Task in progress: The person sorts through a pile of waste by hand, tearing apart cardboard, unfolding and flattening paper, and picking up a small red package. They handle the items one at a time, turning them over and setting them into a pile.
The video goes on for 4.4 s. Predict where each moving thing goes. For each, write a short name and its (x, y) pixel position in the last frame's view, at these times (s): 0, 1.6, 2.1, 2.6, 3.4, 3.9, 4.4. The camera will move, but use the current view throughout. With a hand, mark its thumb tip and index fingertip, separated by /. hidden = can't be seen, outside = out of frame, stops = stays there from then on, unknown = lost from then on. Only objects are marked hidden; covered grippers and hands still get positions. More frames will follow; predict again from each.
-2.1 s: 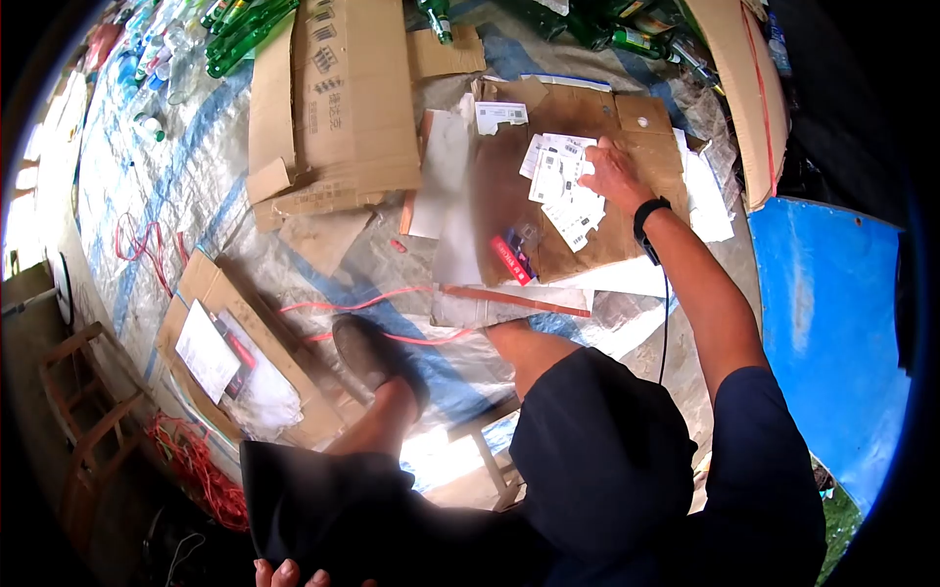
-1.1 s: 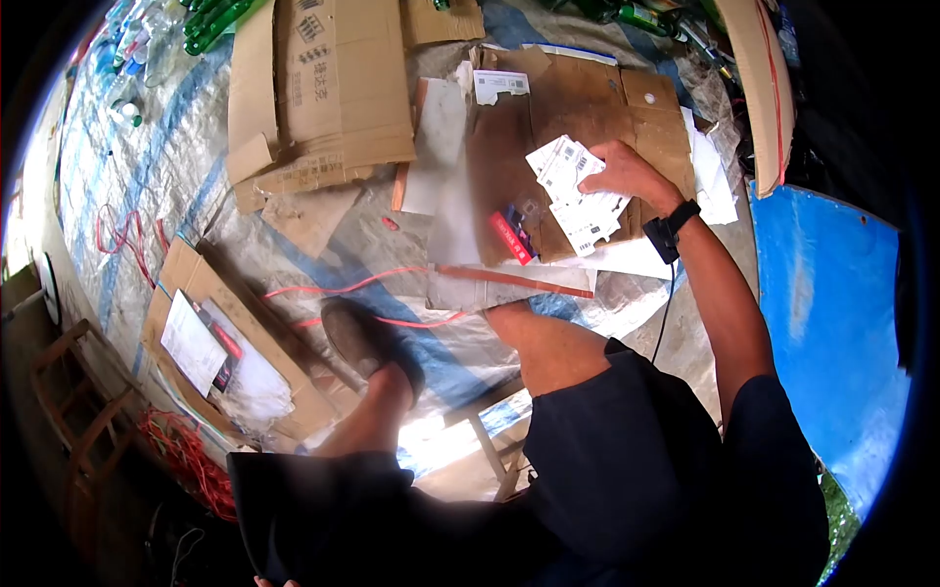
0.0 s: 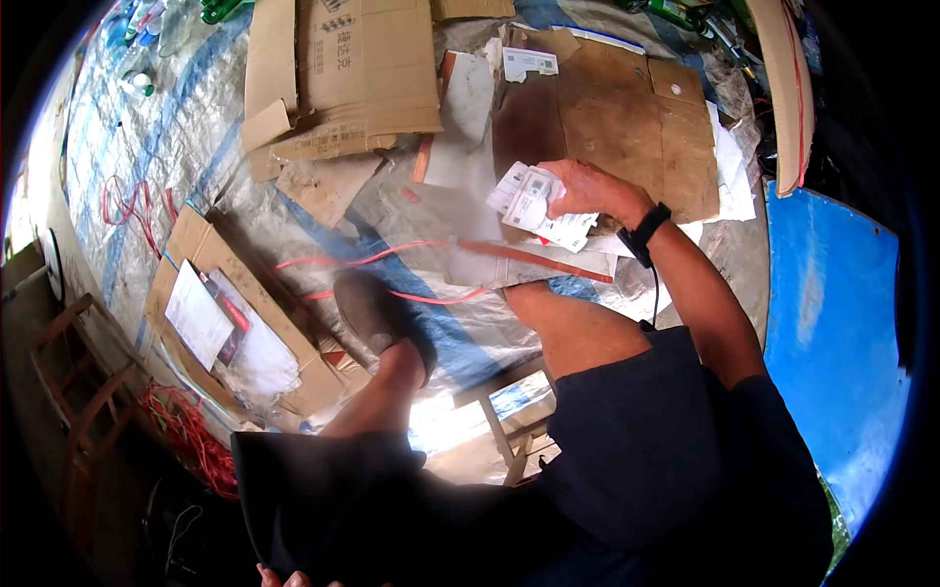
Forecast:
white printed shipping labels: (540, 205) hidden hidden (553, 97) (332, 320) (288, 359) (247, 407)
small red package: (543, 238) hidden hidden (522, 120) (321, 361) (319, 383) (276, 406)

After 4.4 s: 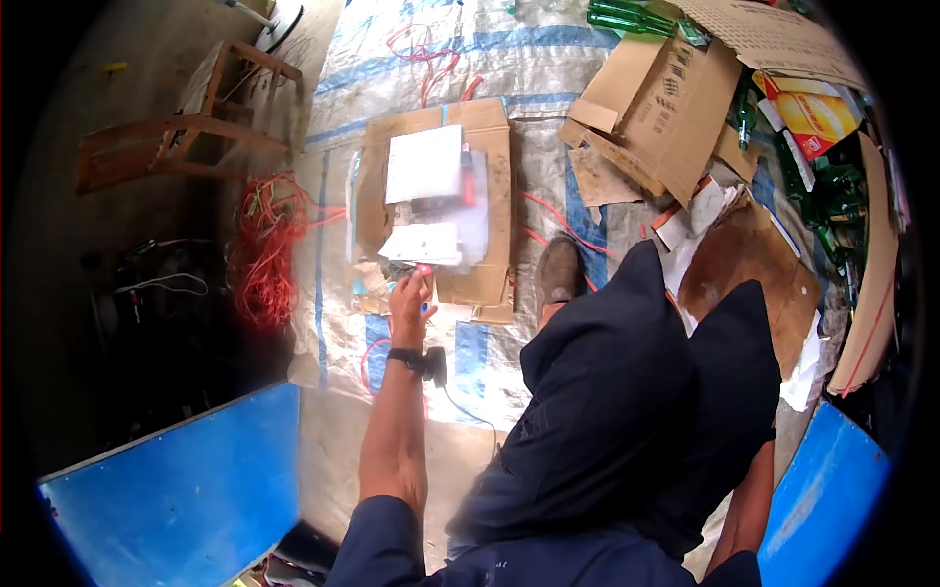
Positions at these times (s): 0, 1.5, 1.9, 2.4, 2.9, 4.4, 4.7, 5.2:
stained brown cardboard sheet: (752, 276) (752, 276) (752, 276) (756, 286) (756, 281) (842, 268) (793, 220) (512, 130)
left hand: (418, 269)/(420, 270) (587, 449)/(572, 456) (579, 423)/(570, 432) (581, 419)/(575, 429) (592, 419)/(581, 429) (818, 316)/(804, 319) (772, 233)/(791, 231) (429, 132)/(469, 115)
right hand: (746, 339)/(740, 336) (769, 383)/(773, 384) (773, 374)/(771, 373) (780, 351)/(777, 353) (781, 332)/(778, 325) (894, 343)/(889, 309) (878, 318)/(869, 285) (815, 318)/(794, 284)

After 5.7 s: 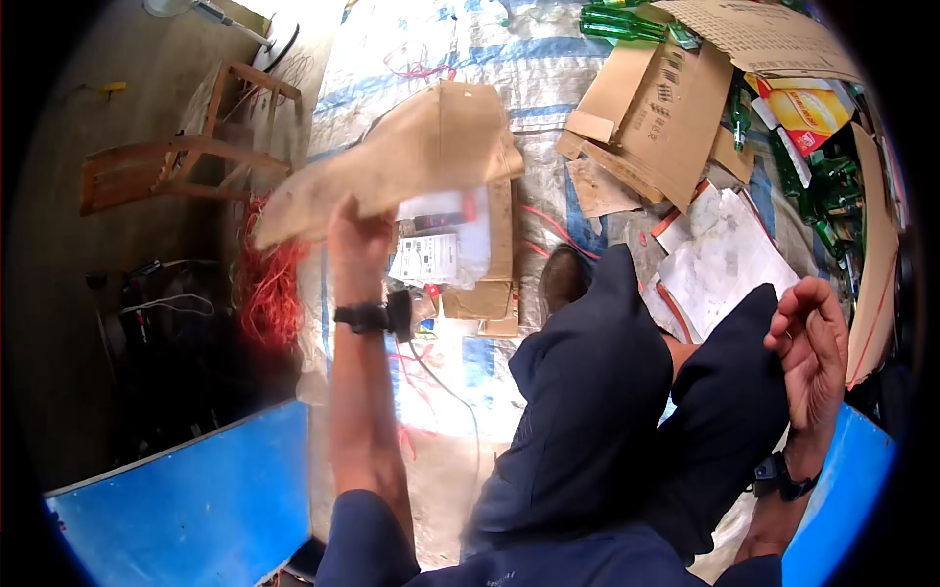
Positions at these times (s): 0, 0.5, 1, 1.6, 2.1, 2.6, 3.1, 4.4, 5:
stained brown cardboard sheet: (399, 158) (438, 204) (447, 210) (464, 199) stops
large white paper sheet: (723, 264) (723, 264) (723, 264) (723, 264) (723, 264) (723, 264) (776, 314) (857, 313) (864, 283)
left hand: (352, 190)/(367, 176) (405, 263)/(414, 260) (399, 278)/(408, 270) (423, 327)/(435, 321) (484, 384)/(491, 391) (589, 430)/(579, 440) (598, 420)/(591, 433) (756, 345)/(744, 338) (755, 253)/(769, 262)
right hand: (815, 305)/(799, 282) (820, 308)/(807, 301) (826, 309)/(808, 298) (815, 350)/(809, 343) (746, 393)/(739, 391) (750, 401)/(743, 397) (761, 370)/(755, 366) (870, 313)/(866, 300) (878, 358)/(869, 309)

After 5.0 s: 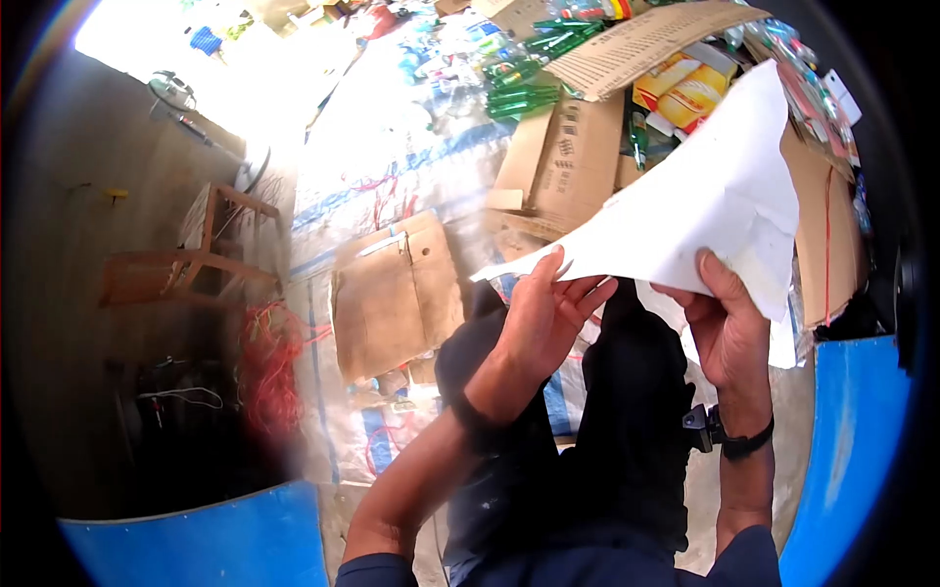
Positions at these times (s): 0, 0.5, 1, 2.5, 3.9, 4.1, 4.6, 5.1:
large white paper sheet: (690, 205) (516, 238) (381, 239) (397, 303) (388, 287) stops
flattened white box with orange edges: (660, 360) (660, 360) (660, 360) (660, 360) (669, 291) (673, 286) (674, 282) (689, 255)
left hand: (555, 241)/(591, 243) (436, 231)/(459, 211) (316, 246)/(327, 225) (417, 304)/(431, 291) (430, 428)/(444, 424) stops
right hand: (713, 249)/(693, 220) (646, 260)/(632, 241) (587, 314)/(582, 293) (611, 306)/(608, 296) (690, 349)/(683, 347) (696, 336)/(688, 338) (700, 298)/(696, 296) (716, 258)/(709, 258)

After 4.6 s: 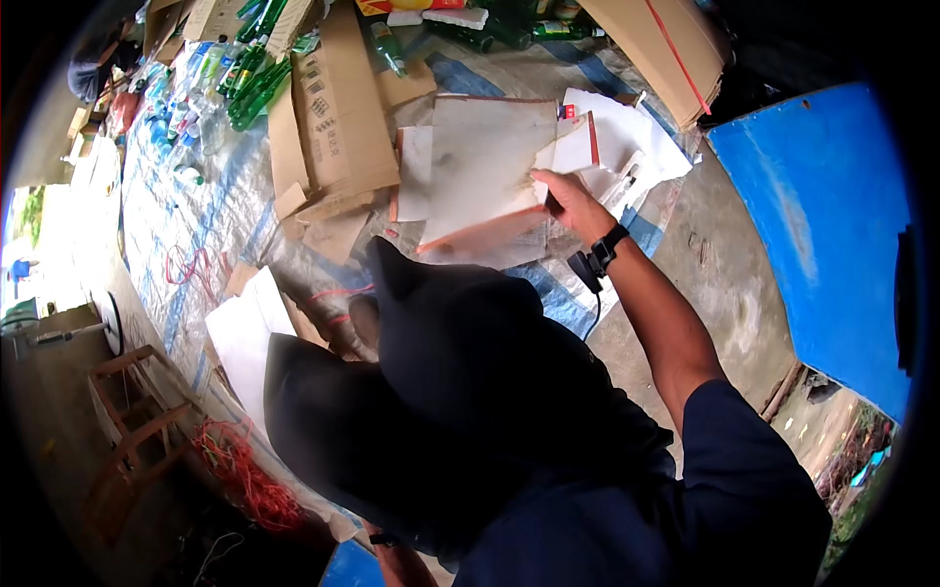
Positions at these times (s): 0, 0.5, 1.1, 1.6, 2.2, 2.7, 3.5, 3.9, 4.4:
flattened white box with orange edges: (492, 169) (480, 139) (448, 113) (344, 154) (278, 265) (234, 329) (272, 368) (254, 383) (276, 370)
left hand: (360, 469)/(370, 455) (352, 470)/(361, 455) (322, 447)/(322, 425) (269, 359)/(314, 345) (285, 355)/(303, 338) (232, 427)/(228, 411) (301, 420)/(293, 416) (264, 444)/(260, 440) (313, 428)/(310, 426)
right hand: (532, 168)/(529, 166) (515, 121)/(510, 125) (482, 60)/(480, 67) (373, 52)/(372, 63) (210, 194)/(243, 187) (180, 255)/(195, 259) (337, 271)/(343, 268) (332, 255)/(339, 251) (344, 243)/(349, 239)

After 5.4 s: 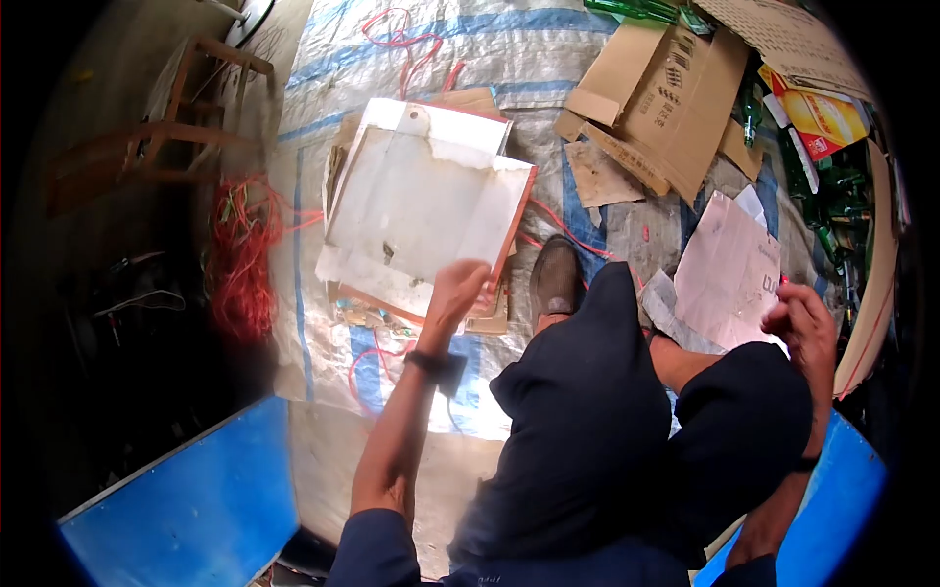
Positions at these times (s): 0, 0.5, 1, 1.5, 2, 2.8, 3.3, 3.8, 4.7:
flattened white box with orange edges: (423, 208) (433, 197) (440, 189) (426, 188) stops
pale pink paper sheet: (727, 271) (727, 271) (727, 271) (727, 271) (727, 271) (727, 271) (735, 280) (791, 268) (784, 197)
left hand: (484, 261)/(488, 265) (538, 168)/(535, 158) (528, 164)/(524, 149) (501, 143)/(494, 131) (499, 174)/(503, 145) (494, 326)/(484, 305) (498, 342)/(490, 321) (548, 348)/(543, 311) (741, 256)/(736, 241)
right hand: (795, 297)/(783, 290) (805, 414)/(814, 386) (800, 411)/(807, 390) (807, 404)/(810, 384) (791, 448)/(806, 406) (741, 347)/(737, 348) (754, 334)/(750, 337) (821, 303)/(814, 289) (871, 271)/(857, 256)

